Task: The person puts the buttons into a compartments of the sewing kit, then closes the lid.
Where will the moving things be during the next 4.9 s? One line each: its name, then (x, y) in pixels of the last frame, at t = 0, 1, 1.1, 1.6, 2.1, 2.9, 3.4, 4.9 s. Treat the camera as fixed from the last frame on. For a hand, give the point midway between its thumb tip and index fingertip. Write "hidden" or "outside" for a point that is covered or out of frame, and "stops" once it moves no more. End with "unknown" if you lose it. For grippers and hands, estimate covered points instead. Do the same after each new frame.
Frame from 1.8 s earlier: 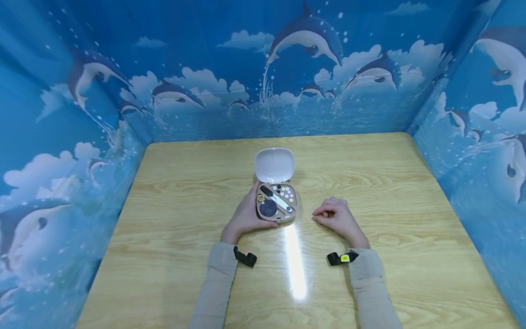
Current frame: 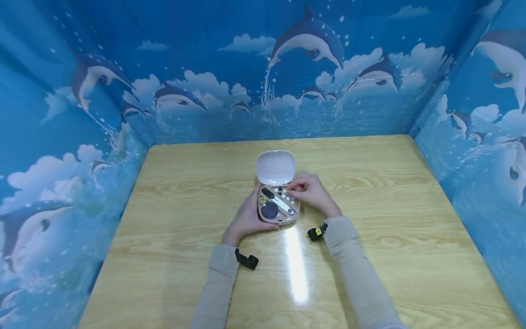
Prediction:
white sewing kit lid: (276, 167) (276, 167) (276, 167) (276, 167) (276, 167) (276, 167) (277, 169) (279, 201)
right hand: (286, 192) (286, 194) (286, 195) (286, 194) (287, 190) (302, 161) (296, 159) (292, 202)

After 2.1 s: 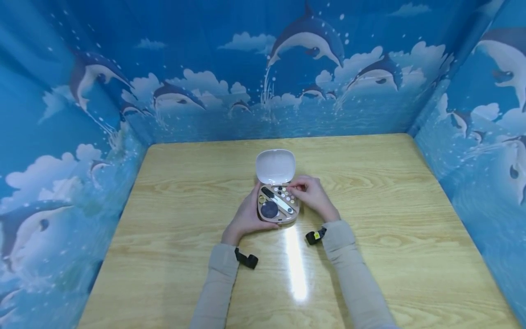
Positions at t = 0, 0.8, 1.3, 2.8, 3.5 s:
white sewing kit lid: (276, 166) (276, 166) (276, 168) (278, 200) (279, 200)
right hand: (287, 189) (302, 160) (296, 158) (292, 201) (292, 201)

